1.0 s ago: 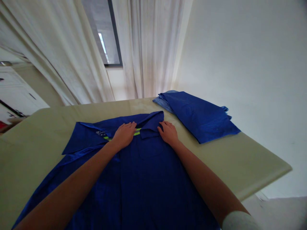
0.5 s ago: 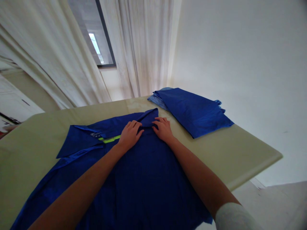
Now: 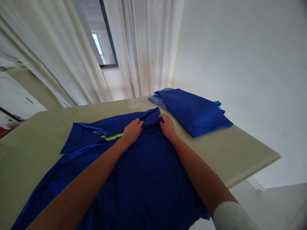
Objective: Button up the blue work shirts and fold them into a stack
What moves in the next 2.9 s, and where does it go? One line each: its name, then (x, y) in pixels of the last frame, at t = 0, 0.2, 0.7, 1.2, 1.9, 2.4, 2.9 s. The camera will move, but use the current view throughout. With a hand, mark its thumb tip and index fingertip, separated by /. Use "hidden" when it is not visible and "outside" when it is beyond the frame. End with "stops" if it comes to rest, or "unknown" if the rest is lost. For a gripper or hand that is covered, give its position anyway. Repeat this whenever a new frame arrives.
royal blue work shirt: (132, 167) (134, 167) (132, 169) (133, 168) (136, 164) (135, 159) (135, 159)
left hand: (141, 128)/(142, 126) (140, 129)/(143, 128) (137, 131)/(144, 126) (140, 130)/(141, 130) (148, 118)/(150, 115) (154, 118)/(154, 110) (155, 118)/(156, 111)

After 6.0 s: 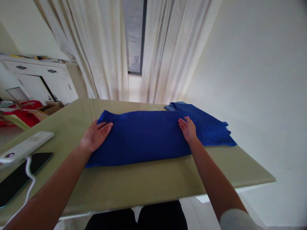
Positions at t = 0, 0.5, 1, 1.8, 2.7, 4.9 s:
royal blue work shirt: (143, 137) (140, 143) (136, 181) (139, 176) (146, 134) (199, 179)
left hand: (99, 121)/(107, 121) (91, 162)/(84, 158) (84, 154)/(81, 153) (102, 139)/(99, 141) (90, 157)/(96, 152) (157, 178)/(152, 177)
right hand: (188, 117)/(183, 119) (186, 146)/(189, 143) (186, 145)/(188, 143) (178, 140)/(178, 136) (201, 141)/(196, 138) outside/(295, 142)

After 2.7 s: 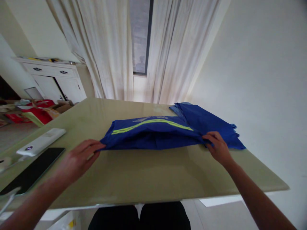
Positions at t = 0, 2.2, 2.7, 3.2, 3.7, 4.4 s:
royal blue work shirt: (151, 133) (204, 179) (211, 118) (214, 130) (211, 127) (160, 114)
left hand: (99, 152)/(104, 147) (162, 175)/(157, 174) (195, 150)/(193, 158) (194, 150)/(193, 157) (181, 158)/(180, 164) (154, 86)/(152, 84)
right hand: (207, 141)/(202, 139) outside (186, 111)/(186, 106) (200, 136)/(203, 128) (203, 121)/(205, 124) (189, 49)/(180, 57)

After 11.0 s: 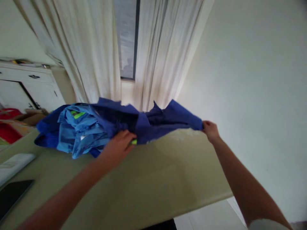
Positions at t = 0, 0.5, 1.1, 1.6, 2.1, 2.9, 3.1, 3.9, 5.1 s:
gray-blue work shirt: (96, 125) (96, 125) (96, 125) (113, 124) (102, 120) (109, 122) stops
light blue work shirt: (77, 130) (77, 130) (77, 130) (81, 129) (69, 125) (74, 127) stops
navy work shirt: (146, 123) (140, 158) (176, 165) (180, 169) (163, 158) (152, 168) (152, 167) (151, 167) (151, 164)
left hand: (133, 146)/(136, 141) (131, 185)/(130, 169) (144, 161)/(152, 155) (123, 138)/(120, 127) (110, 133)/(108, 127) (137, 144)/(138, 138) (135, 173)/(138, 160) (121, 136)/(119, 132) (150, 148)/(152, 144)
right hand: (205, 119)/(200, 122) (165, 168)/(165, 159) (173, 200)/(167, 194) (181, 168)/(183, 157) (159, 150)/(166, 145) (182, 189)/(183, 179) (184, 190)/(188, 194) (150, 147)/(153, 140) (153, 145)/(152, 145)

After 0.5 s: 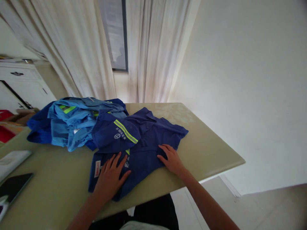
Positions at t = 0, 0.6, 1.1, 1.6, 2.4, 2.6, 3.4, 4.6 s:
gray-blue work shirt: (96, 110) (96, 110) (104, 114) (94, 112) (101, 113) stops
light blue work shirt: (71, 125) (71, 125) (72, 122) (60, 119) (66, 121) stops
navy work shirt: (137, 146) (171, 150) (176, 153) (159, 145) (149, 154) (149, 153) (148, 153) (148, 151)
left hand: (129, 170)/(128, 157) (141, 149)/(148, 143) (119, 129)/(115, 119) (106, 126)/(103, 120) (133, 134)/(134, 129) (132, 160)/(135, 148) (116, 127)/(114, 123) (146, 137)/(149, 133)
right hand: (161, 153)/(161, 145) (169, 179)/(163, 175) (177, 153)/(178, 143) (156, 138)/(162, 133) (177, 169)/(178, 162) (178, 170)/(182, 173) (146, 136)/(149, 129) (150, 133)/(149, 134)

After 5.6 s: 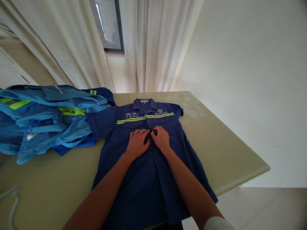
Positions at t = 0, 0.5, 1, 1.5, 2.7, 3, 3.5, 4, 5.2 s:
navy work shirt: (150, 155) (150, 155) (150, 155) (151, 155) (147, 149) (148, 149) (148, 150) (148, 151) (146, 147)
left hand: (149, 139)/(151, 131) (149, 139)/(151, 130) (148, 139)/(150, 131) (146, 136)/(147, 131) (148, 140)/(151, 136) (149, 140)/(151, 139) (149, 141)/(151, 140) (147, 141)/(151, 140) (146, 135)/(145, 139)
right hand: (153, 131)/(153, 132) (153, 131)/(153, 131) (153, 132)/(153, 131) (150, 133)/(149, 133) (154, 139)/(154, 140) (155, 139)/(154, 140) (155, 141)/(155, 141) (154, 143)/(154, 145) (149, 139)/(150, 140)

